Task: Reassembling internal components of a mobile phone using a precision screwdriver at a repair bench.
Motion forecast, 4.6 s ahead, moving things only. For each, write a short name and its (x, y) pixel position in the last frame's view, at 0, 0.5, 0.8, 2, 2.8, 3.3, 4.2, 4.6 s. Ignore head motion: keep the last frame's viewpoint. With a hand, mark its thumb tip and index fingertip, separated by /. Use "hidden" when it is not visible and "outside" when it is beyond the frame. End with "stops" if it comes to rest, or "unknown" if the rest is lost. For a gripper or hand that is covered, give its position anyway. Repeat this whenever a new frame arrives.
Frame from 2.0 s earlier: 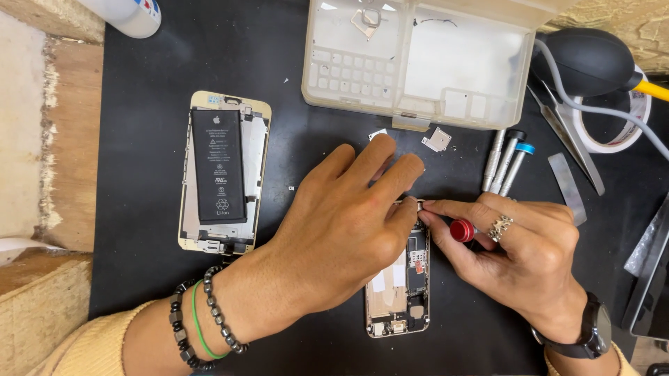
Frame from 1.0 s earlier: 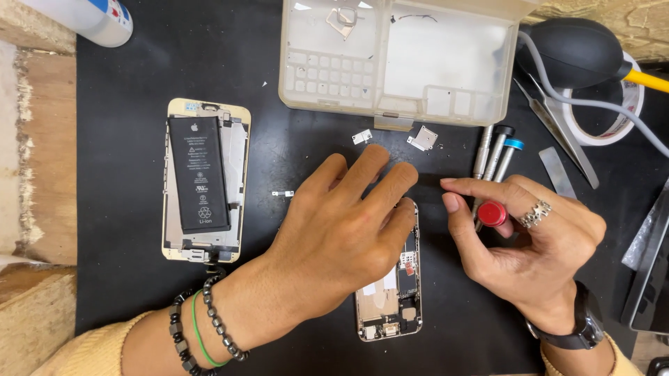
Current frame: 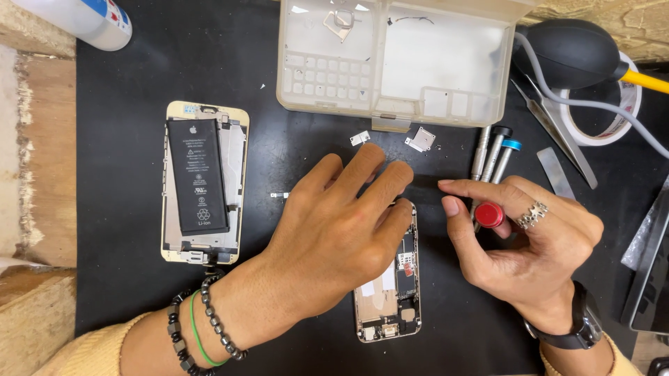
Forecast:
red-capped precision screwdriver: (486, 216) (465, 223) (450, 226) (446, 233) (449, 233) (445, 233) (449, 232) (477, 217)
left hand: (376, 179)/(372, 231) (379, 175)/(376, 218) (372, 175)/(366, 221) (358, 213)/(342, 242) (361, 210)/(343, 238) (360, 206)/(341, 242) (380, 195)/(364, 220) (375, 176)/(363, 223)
right hand: (453, 186)/(446, 186) (431, 200)/(428, 193) (407, 214)/(418, 200) (405, 209)/(415, 206) (401, 212)/(414, 198) (407, 211)/(413, 200) (410, 214)/(417, 198) (446, 207)/(450, 185)

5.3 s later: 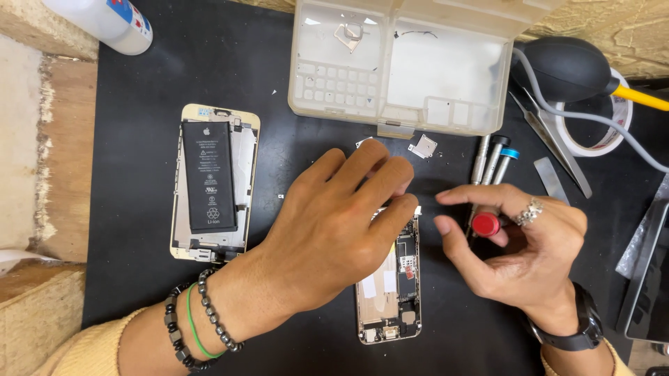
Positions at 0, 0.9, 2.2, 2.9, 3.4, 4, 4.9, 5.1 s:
red-capped precision screwdriver: (482, 226) (493, 251) (459, 228) (456, 231) (449, 233) (455, 232) (546, 208) (601, 197)
left hand: (385, 168)/(378, 216) (417, 210)/(418, 215) (375, 206)/(363, 223) (379, 193)/(371, 218) (362, 207)/(362, 221) (379, 193)/(367, 221) (383, 185)/(377, 226) (373, 183)/(376, 224)
right hand: (440, 212)/(449, 198) (427, 215)/(437, 209) (409, 220)/(416, 202) (412, 221)/(420, 205) (412, 217)/(415, 200) (412, 220)/(416, 199) (500, 193)/(499, 171) (585, 208)/(568, 161)

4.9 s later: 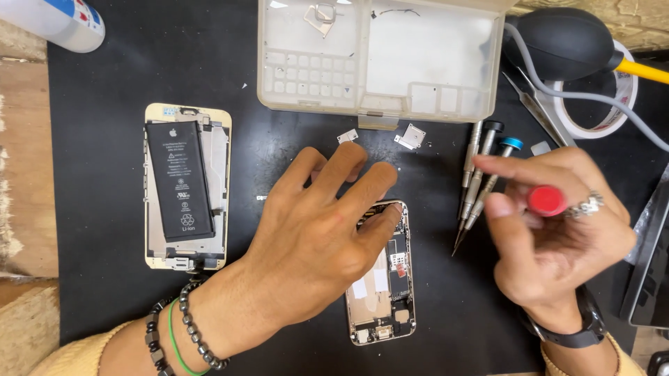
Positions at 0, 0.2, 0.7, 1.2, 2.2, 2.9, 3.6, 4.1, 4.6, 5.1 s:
red-capped precision screwdriver: (541, 202) (601, 187) (519, 175) (501, 172) (502, 195) (502, 197) (498, 196) (497, 198) (494, 200) (491, 205)
left hand: (365, 184)/(360, 228) (355, 182)/(359, 226) (352, 182)/(362, 227) (352, 179)/(358, 226) (357, 180)/(361, 227) (384, 222)/(365, 248) (374, 184)/(366, 226) (367, 187)/(364, 232) (368, 186)/(368, 225) (361, 179)/(372, 211)
right hand: (492, 186)/(491, 162) (583, 201)/(565, 148) (522, 176)/(521, 160) (474, 174)/(527, 134) (464, 193)/(577, 185) (458, 192)/(552, 179) (455, 190)/(570, 185) (458, 184)/(559, 189) (457, 183)/(584, 199) (458, 184)/(580, 211)

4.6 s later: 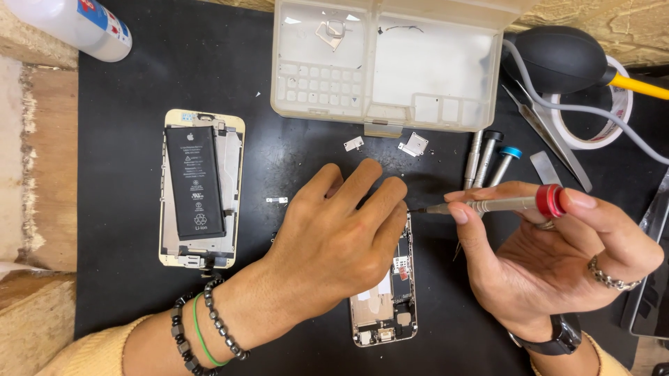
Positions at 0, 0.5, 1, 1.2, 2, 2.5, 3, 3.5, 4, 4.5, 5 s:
red-capped precision screwdriver: (493, 205) (490, 209) (466, 234) (472, 230) (481, 214) (486, 211) (485, 211) (481, 212) (471, 227) (479, 221) (479, 225)
left hand: (374, 190)/(373, 227) (367, 183)/(377, 214) (364, 179)/(371, 214) (362, 179)/(369, 213) (363, 177)/(369, 215) (360, 177)/(372, 209) (353, 157)/(366, 198) (371, 160)/(363, 195) (366, 159)/(361, 170) (364, 156)/(357, 167) (369, 160)/(363, 173)
right hand: (459, 189)/(578, 204) (459, 189)/(574, 215) (421, 237)/(523, 246) (435, 229)/(519, 218) (453, 208)/(555, 221) (444, 207)/(562, 208) (442, 208)/(558, 211) (439, 211)/(553, 211) (437, 208)/(546, 226) (454, 211)/(540, 214) (430, 213)/(538, 212)

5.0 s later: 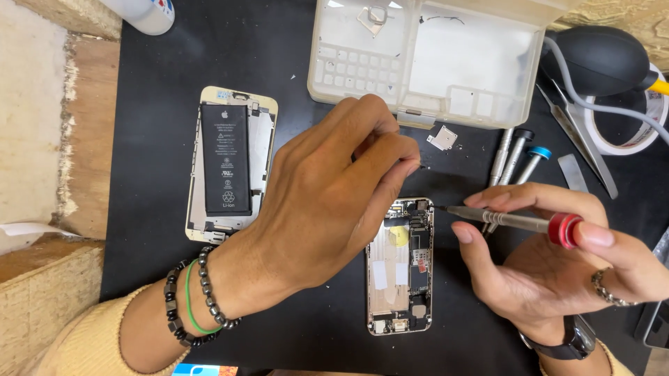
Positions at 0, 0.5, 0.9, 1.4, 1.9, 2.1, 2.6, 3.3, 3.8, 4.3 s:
red-capped precision screwdriver: (509, 220) (507, 215) (509, 209) (512, 212) (514, 205) (517, 206) (514, 206) (511, 212) stops
right hand: (455, 208)/(576, 209) (483, 244)/(537, 200) (472, 204)/(589, 208) (476, 203)/(591, 209) (475, 198)/(583, 193) (477, 199)/(577, 187) (475, 201)/(588, 202) (464, 201)/(580, 214) (472, 205)/(587, 211) (464, 197)/(578, 207)

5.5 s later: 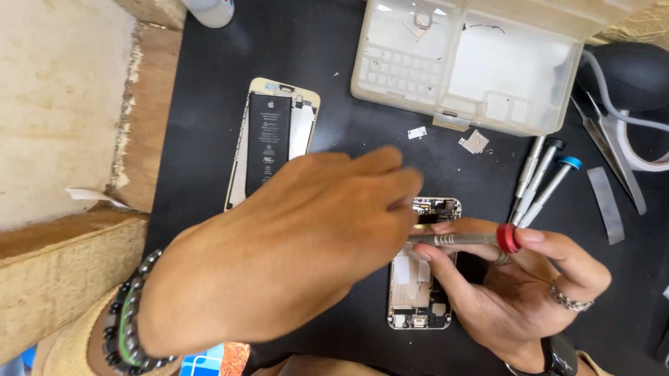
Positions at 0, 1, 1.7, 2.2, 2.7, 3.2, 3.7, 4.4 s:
red-capped precision screwdriver: (458, 239) (472, 224) (582, 192) (607, 182) (599, 182) (592, 184) stops
left hand: (356, 240)/(377, 251) outside/(329, 320) (370, 214)/(422, 226) (441, 188)/(438, 217) (460, 190)/(475, 201) (453, 186)/(464, 208) (425, 190)/(460, 203) (428, 186)/(453, 201)
right hand: (417, 244)/(524, 234) (443, 217)/(518, 207) (545, 175)/(553, 213) (559, 166)/outside (549, 169)/outside (542, 174)/outside stops

